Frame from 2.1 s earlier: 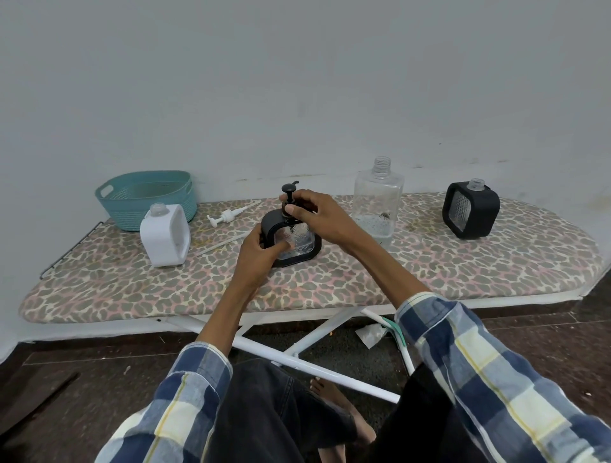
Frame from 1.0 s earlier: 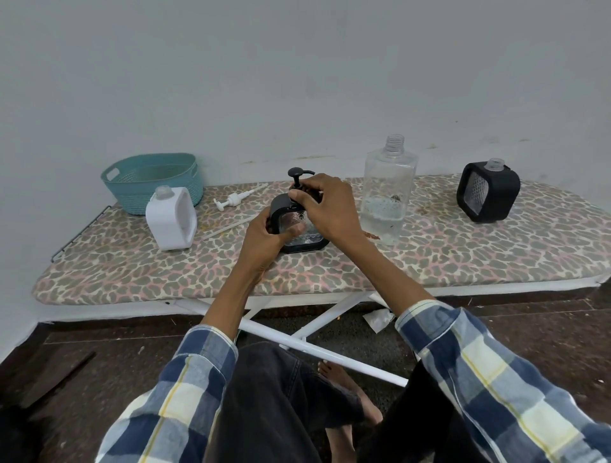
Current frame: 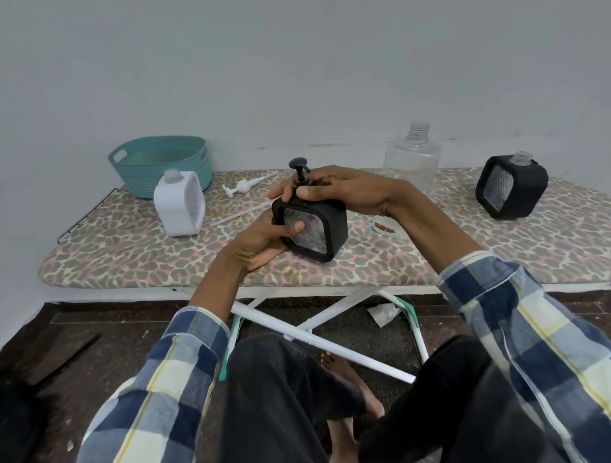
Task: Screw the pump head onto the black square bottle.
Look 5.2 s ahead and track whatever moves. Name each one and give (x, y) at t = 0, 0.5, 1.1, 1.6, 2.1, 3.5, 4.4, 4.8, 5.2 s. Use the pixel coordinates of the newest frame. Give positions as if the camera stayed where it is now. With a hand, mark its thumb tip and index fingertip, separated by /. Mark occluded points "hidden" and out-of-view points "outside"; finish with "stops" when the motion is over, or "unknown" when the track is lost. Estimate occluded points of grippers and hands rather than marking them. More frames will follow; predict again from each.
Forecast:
black square bottle with pump head: (310, 226) (306, 221) (292, 261) (309, 241) (310, 232) (273, 196) (134, 114) (133, 138) (143, 156)
left hand: (310, 225)/(317, 205) (306, 221)/(304, 201) (293, 247)/(296, 228) (301, 234)/(316, 215) (306, 230)/(314, 207) (281, 207)/(262, 190) (132, 114)/(115, 116) (129, 136)/(116, 139) (144, 152)/(116, 155)
right hand: (299, 191)/(289, 202) (289, 185)/(285, 188) (277, 223)/(258, 231) (298, 196)/(285, 204) (301, 195)/(294, 197) (295, 177)/(289, 178) (210, 145)/(194, 128) (196, 156)/(187, 162) (197, 157)/(191, 162)

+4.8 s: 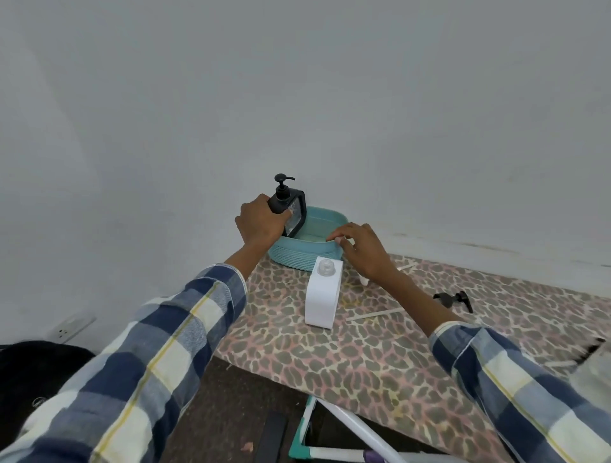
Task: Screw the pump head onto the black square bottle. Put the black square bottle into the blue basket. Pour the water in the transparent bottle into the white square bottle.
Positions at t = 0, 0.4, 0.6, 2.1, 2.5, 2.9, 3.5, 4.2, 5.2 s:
black square bottle with pump head: (288, 212) (288, 225) stops
white square bottle: (324, 292) (324, 292) (324, 292) (324, 292) (327, 286) (400, 290) (507, 346) (509, 335) (485, 321)
transparent bottle: (596, 377) (596, 377) (596, 377) (596, 377) (596, 377) (596, 377) (596, 377) outside outside
left hand: (287, 211)/(275, 211) (292, 223)/(268, 221) (290, 230)/(264, 210) (313, 229)/(299, 231) (342, 299)/(305, 280) (406, 292)/(371, 280) (523, 373)/(480, 335) (525, 359)/(481, 318) (497, 331)/(463, 295)
right hand: (341, 238)/(330, 242) (342, 239)/(334, 242) (340, 239)/(333, 243) (381, 281)/(361, 255) (409, 309)/(394, 280) (493, 322)/(474, 288) outside outside (603, 354)/outside

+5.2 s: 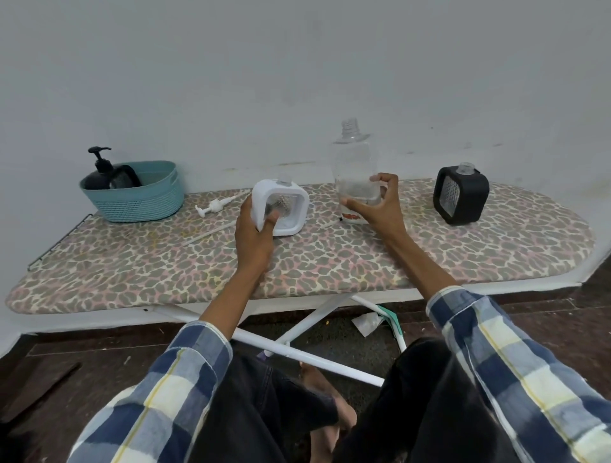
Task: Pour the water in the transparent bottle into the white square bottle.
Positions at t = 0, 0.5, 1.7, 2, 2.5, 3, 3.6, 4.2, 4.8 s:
transparent bottle: (356, 173) (348, 165) (349, 183) (348, 188) (347, 189) (348, 188) (348, 184) (346, 180) (349, 179)
left hand: (279, 207)/(259, 192) (279, 202)/(265, 192) (270, 198)/(264, 181) (266, 194)/(257, 180) (261, 200)/(253, 181) stops
right hand: (344, 202)/(372, 183) (351, 181)/(359, 170) (358, 192)/(370, 173) (357, 195)/(366, 175) (356, 196)/(368, 170) (358, 197)/(363, 172) (358, 194)/(362, 167) (359, 190)/(362, 163) (362, 186)/(365, 158)

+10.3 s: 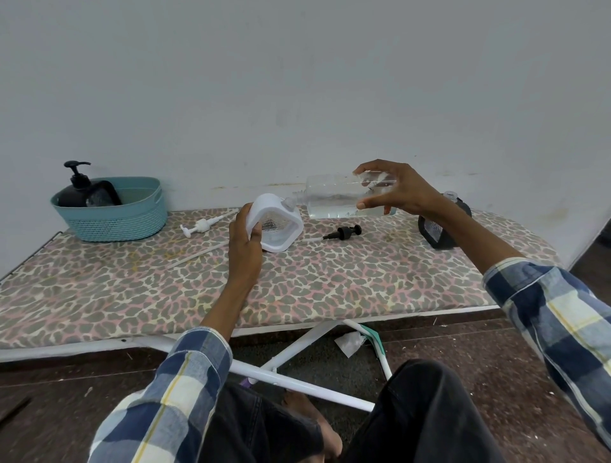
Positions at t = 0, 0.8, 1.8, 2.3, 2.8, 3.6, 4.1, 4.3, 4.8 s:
transparent bottle: (345, 195) (344, 194) (344, 194) (344, 193) (343, 193) (344, 192) (343, 192) (343, 195) (337, 210)
right hand: (359, 204)/(358, 176) (358, 202)/(357, 175) (357, 202)/(357, 174) (358, 203)/(358, 175) (358, 203)/(357, 174) (358, 202)/(356, 173) (358, 201)/(356, 173) (357, 204)/(356, 175) (346, 227)/(353, 197)

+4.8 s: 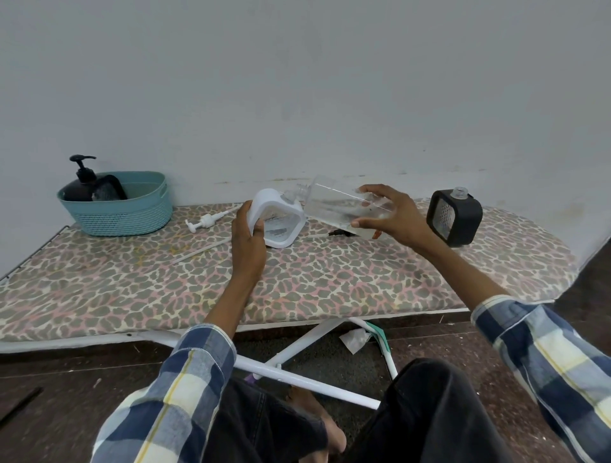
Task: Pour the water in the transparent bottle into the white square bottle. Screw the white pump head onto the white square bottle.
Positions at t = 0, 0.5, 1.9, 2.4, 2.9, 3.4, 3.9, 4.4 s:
transparent bottle: (344, 206) (341, 218) (382, 210) stops
white pump head: (207, 221) (207, 221) (207, 221) (207, 221) (207, 221) (212, 216) (227, 194) (240, 156)
left hand: (258, 222)/(248, 202) (254, 223)/(247, 205) (275, 224)/(262, 215) (274, 232)/(267, 227) (254, 234)/(259, 221) (213, 223)/(205, 215) (239, 203)/(223, 193) (247, 165)/(234, 155)
right hand: (353, 223)/(360, 192) (346, 231)/(360, 208) (357, 238)/(393, 222) (313, 240)/(322, 229) (280, 228)/(302, 204) stops

